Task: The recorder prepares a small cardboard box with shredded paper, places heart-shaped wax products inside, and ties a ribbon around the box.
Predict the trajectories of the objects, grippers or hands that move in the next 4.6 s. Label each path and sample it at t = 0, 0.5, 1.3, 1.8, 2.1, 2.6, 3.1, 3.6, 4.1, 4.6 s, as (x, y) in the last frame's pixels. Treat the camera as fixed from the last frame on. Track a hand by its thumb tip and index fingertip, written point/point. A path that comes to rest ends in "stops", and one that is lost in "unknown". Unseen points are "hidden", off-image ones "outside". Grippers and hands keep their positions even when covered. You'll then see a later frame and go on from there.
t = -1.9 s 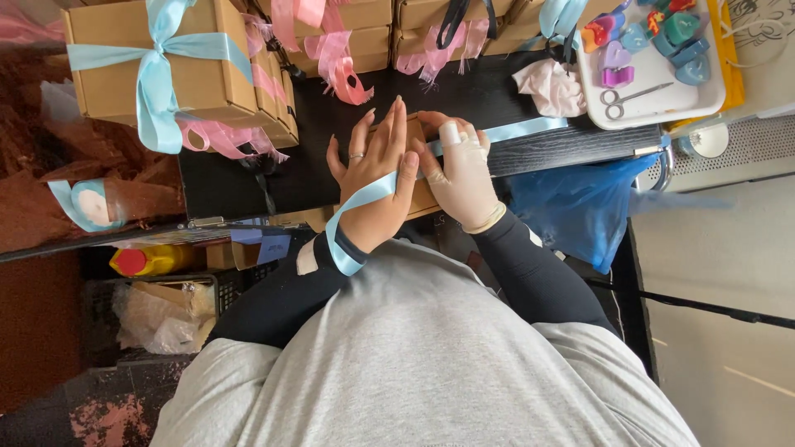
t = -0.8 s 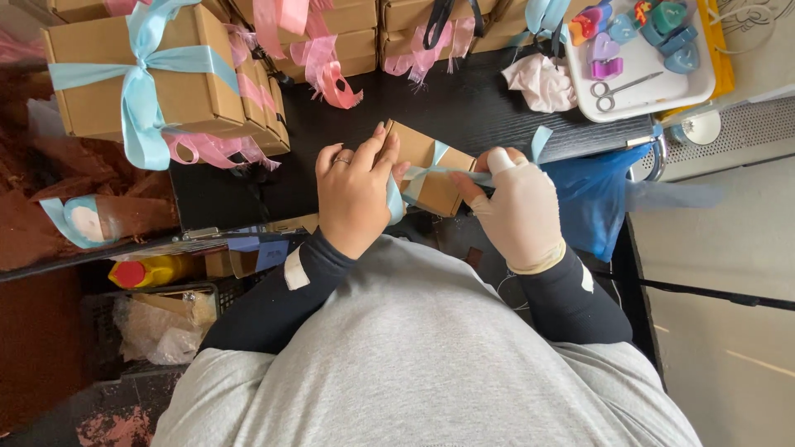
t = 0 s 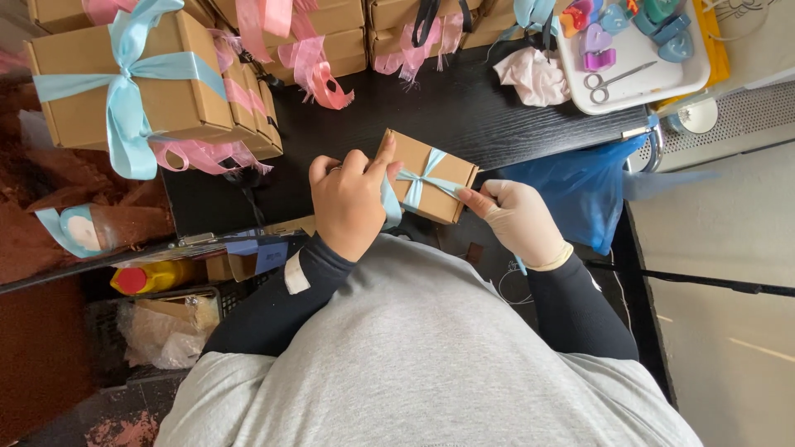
small brown cardboard box: (426, 178) (430, 181) (445, 196) (503, 121) (479, 119) (392, 191) (388, 177) (401, 158) (399, 157) (403, 162)
light blue satin ribbon: (420, 180) (432, 181) (445, 191) (466, 145) (448, 152) (400, 203) (394, 178) (409, 149) (406, 149) (401, 152)
left hand: (398, 168)/(395, 138) (377, 163)/(377, 124) (352, 221)/(365, 229) (410, 229)/(420, 237) (421, 235)/(431, 234) (381, 207)/(360, 163) (384, 180)/(342, 125) (394, 153)/(347, 105) (430, 222)/(420, 199) (351, 135)/(352, 101)
right hand: (461, 194)/(473, 212) (478, 186)/(478, 212) (502, 179)/(489, 204) (439, 188)/(423, 177) (488, 157)/(455, 159) (444, 195)/(437, 206) (445, 161)/(457, 182) (440, 138)/(426, 150) (442, 136)/(427, 155) (444, 135)/(424, 157)

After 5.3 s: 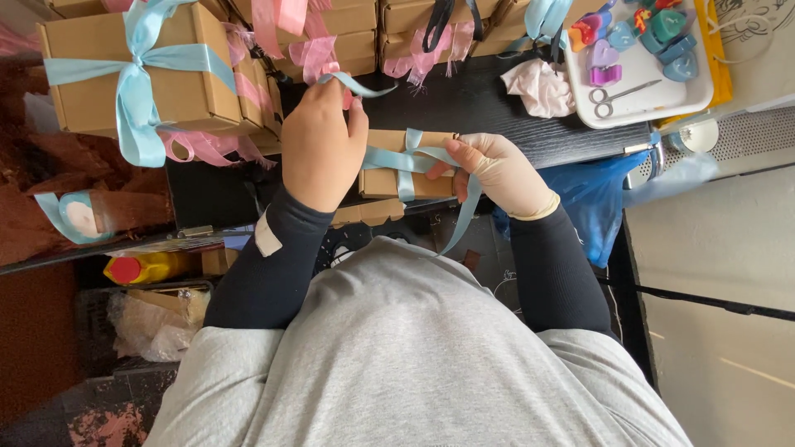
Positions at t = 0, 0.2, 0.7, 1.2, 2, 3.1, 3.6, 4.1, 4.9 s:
left hand: (356, 105)/(351, 83) (359, 105)/(353, 93) (397, 161)/(379, 145) (389, 137)/(383, 129) (417, 169)/(404, 167) (413, 157)/(403, 158) (437, 194)/(406, 157) (394, 206)/(402, 157) (371, 183)/(349, 178)
right hand: (453, 141)/(436, 170) (454, 142)/(437, 169) (455, 141)/(437, 167) (451, 143)/(433, 172) (467, 110)/(488, 109) (433, 222)/(435, 218) (489, 189)/(485, 173) (436, 193)/(453, 171) (421, 177)/(447, 176)

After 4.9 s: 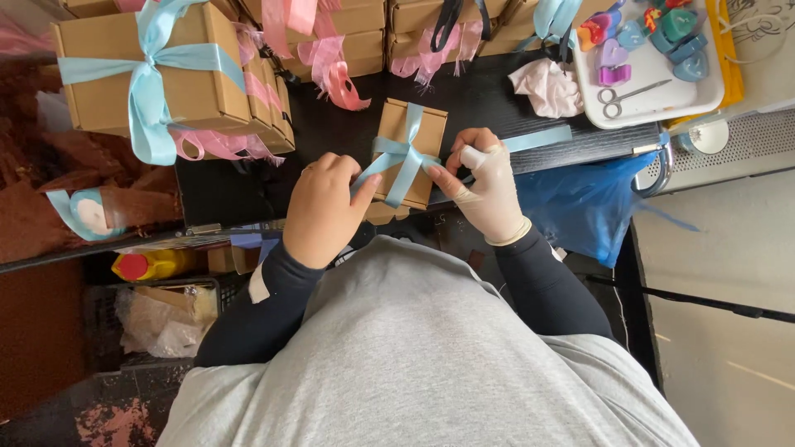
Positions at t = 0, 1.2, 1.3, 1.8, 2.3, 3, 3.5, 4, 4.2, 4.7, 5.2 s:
small brown cardboard box: (409, 154) (413, 167) (412, 167) (410, 164) (409, 162) (414, 164) (413, 162) (413, 170) (413, 168) (405, 164) (416, 182)
light blue satin ribbon: (407, 153) (410, 169) (408, 168) (406, 166) (408, 167) (414, 160) (412, 161) (423, 177) (427, 177) (409, 168) (415, 189)
left hand: (377, 181)/(355, 175) (347, 188)/(326, 195) (345, 191)/(324, 199) (334, 192)/(343, 211) (392, 185)/(406, 166) (417, 172)/(421, 146) (408, 169)/(382, 154) (413, 178)/(419, 142) (415, 173)/(419, 149) (406, 162)/(411, 149) (414, 181)/(423, 178)
right hand: (427, 175)/(453, 174) (446, 173)/(417, 165) (445, 170)/(412, 163) (435, 168)/(412, 160) (444, 173)/(430, 170) (441, 168)/(440, 174) (443, 159)/(433, 137) (471, 134)/(474, 160) (444, 137)/(438, 151) (420, 204)/(439, 202) (429, 175)/(447, 172)

